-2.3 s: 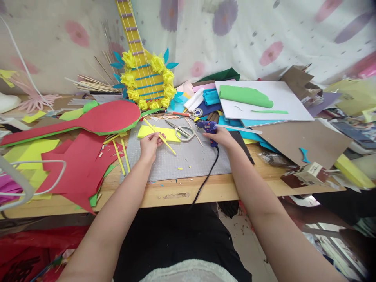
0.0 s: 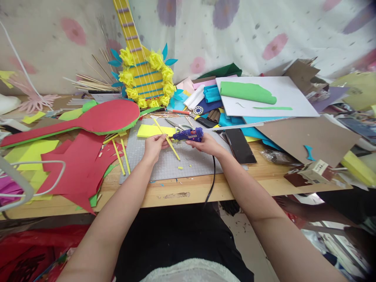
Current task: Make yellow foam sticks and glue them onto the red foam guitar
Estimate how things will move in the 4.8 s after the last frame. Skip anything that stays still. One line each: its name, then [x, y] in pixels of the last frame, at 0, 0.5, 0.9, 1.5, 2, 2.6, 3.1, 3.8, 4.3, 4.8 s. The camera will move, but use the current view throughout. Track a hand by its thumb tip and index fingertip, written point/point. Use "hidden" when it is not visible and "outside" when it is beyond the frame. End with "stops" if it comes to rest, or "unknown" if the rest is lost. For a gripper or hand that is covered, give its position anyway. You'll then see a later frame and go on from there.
blue hot glue gun: [191, 136] [196, 135] [194, 138] [195, 137] [195, 135] [195, 135] [196, 133] [211, 122] [209, 124] [210, 125]
yellow foam stick: [167, 139] [171, 148] [170, 149] [170, 151] [170, 152] [170, 153] [170, 153] [171, 151] [166, 136] [162, 133]
left hand: [166, 135]/[169, 136] [172, 141]/[173, 143] [173, 142]/[172, 145] [173, 145]/[172, 148] [175, 147]/[173, 150] [175, 148]/[174, 150] [177, 148]/[174, 151] [173, 145]/[174, 147] [165, 133]/[168, 134] [163, 130]/[164, 131]
right hand: [186, 143]/[188, 141] [192, 141]/[199, 146] [191, 145]/[198, 150] [191, 144]/[199, 149] [191, 142]/[199, 147] [191, 141]/[199, 146] [192, 139]/[197, 143] [204, 126]/[207, 134] [206, 132]/[216, 127] [167, 142]/[168, 142]

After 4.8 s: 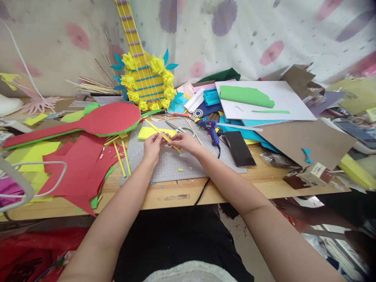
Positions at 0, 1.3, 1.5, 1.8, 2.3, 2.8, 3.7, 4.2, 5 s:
yellow foam stick: [163, 136] [161, 136] [162, 136] [163, 138] [163, 138] [162, 137] [164, 138] [166, 157] [169, 158]
left hand: [163, 132]/[165, 133] [164, 132]/[159, 135] [165, 133]/[160, 136] [165, 132]/[161, 137] [165, 132]/[160, 134] [160, 129]/[161, 129] [161, 129]/[162, 131] [173, 142]/[172, 144] [178, 146]/[176, 143]
right hand: [167, 144]/[169, 144] [164, 144]/[165, 147] [165, 141]/[170, 138] [179, 129]/[180, 141] [165, 145]/[173, 139] [168, 145]/[175, 140] [167, 142]/[170, 147] [175, 132]/[175, 131] [178, 134]/[181, 131]

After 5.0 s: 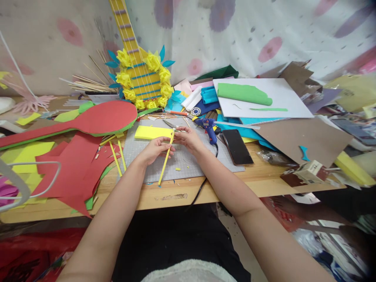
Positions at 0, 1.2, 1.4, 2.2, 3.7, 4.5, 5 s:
yellow foam stick: [166, 157] [165, 155] [165, 154] [167, 154] [166, 141] [159, 136] [161, 137]
left hand: [174, 145]/[173, 142] [172, 144]/[168, 139] [172, 143]/[165, 139] [178, 140]/[176, 141] [161, 126]/[153, 125] [160, 128]/[150, 129] [164, 133]/[153, 131]
right hand: [174, 133]/[178, 129] [175, 134]/[184, 128] [175, 133]/[184, 128] [174, 130]/[183, 125] [164, 141]/[165, 146] [169, 140]/[170, 145] [170, 138]/[170, 146]

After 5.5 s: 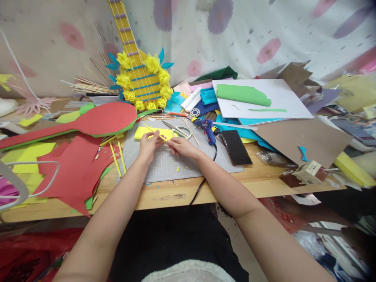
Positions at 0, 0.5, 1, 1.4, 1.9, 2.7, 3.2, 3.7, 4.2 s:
yellow foam stick: [161, 139] [162, 144] [163, 144] [149, 156] [156, 131] [156, 129] [156, 130] [156, 132] [155, 134]
white-handled scissors: [177, 130] [177, 130] [177, 130] [177, 130] [177, 128] [170, 137] [170, 137] [174, 140] [172, 141]
left hand: [159, 130]/[155, 133] [152, 127]/[157, 131] [147, 125]/[156, 130] [159, 134]/[162, 134] [161, 130]/[162, 135] [159, 132]/[164, 130] [160, 131]/[161, 133] [162, 134]/[159, 138] [162, 134]/[159, 139]
right hand: [167, 142]/[169, 149] [163, 147]/[165, 155] [163, 147]/[166, 156] [178, 132]/[179, 130] [178, 132]/[182, 132] [168, 151]/[175, 143] [167, 150]/[176, 144] [172, 150]/[177, 145] [170, 151]/[176, 147]

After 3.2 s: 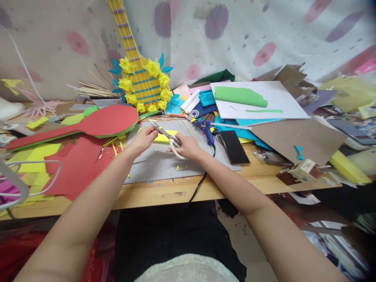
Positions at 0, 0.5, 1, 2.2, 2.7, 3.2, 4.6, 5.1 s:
left hand: [160, 132]/[162, 134] [163, 134]/[159, 138] [162, 134]/[160, 139] [161, 134]/[159, 142] [162, 133]/[161, 138] [163, 139]/[162, 139] [162, 138]/[161, 142] [162, 138]/[162, 138]

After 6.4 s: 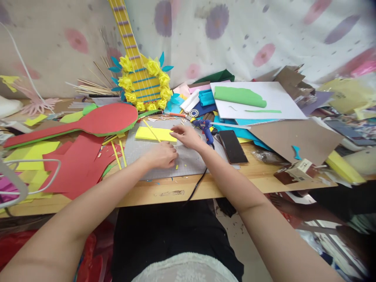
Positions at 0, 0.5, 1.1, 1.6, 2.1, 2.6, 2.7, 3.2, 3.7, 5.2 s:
yellow foam stick: [156, 137] [168, 135] [164, 137] [163, 137] [158, 136] stops
white-handled scissors: [184, 125] hidden hidden [186, 137] [186, 132] [173, 139] [173, 140] [173, 140] [177, 139] [175, 142]
left hand: [174, 161]/[172, 161] [161, 141]/[162, 137] [161, 141]/[160, 140] [162, 140]/[164, 139] [161, 136]/[163, 136] [161, 138]/[160, 145] [160, 138]/[158, 145] [161, 139]/[158, 144] [163, 138]/[165, 141] [163, 138]/[161, 143]
right hand: [170, 135]/[170, 132] [164, 130]/[167, 128] [168, 135]/[162, 132] [182, 135]/[180, 128] [187, 138]/[188, 134] [171, 151]/[176, 140] [171, 151]/[176, 141] [171, 152]/[177, 143] [174, 147]/[181, 143] [172, 152]/[178, 144]

